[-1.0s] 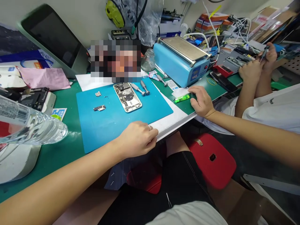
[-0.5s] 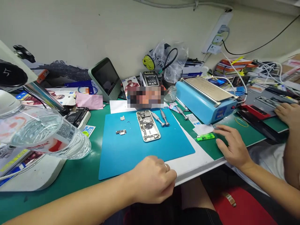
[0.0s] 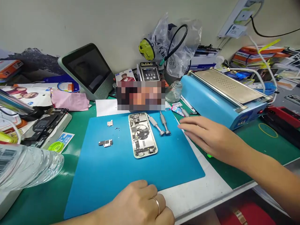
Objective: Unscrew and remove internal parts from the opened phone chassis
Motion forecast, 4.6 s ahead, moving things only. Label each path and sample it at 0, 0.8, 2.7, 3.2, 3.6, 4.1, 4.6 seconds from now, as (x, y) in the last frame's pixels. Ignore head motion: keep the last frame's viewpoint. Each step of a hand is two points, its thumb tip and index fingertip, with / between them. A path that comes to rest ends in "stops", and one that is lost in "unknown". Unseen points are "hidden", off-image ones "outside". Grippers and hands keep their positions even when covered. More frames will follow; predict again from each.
dark gray precision screwdriver: (164, 122) (164, 122) (149, 132) (149, 133) (148, 134) (146, 133) (146, 131)
left hand: (176, 213)/(158, 217) (157, 188)/(154, 194) unknown
right hand: (189, 132)/(178, 128) (172, 126)/(163, 127) (153, 138)/(150, 118) (154, 141)/(148, 122) (152, 141)/(145, 122) (151, 141)/(145, 124) (150, 138)/(146, 120)

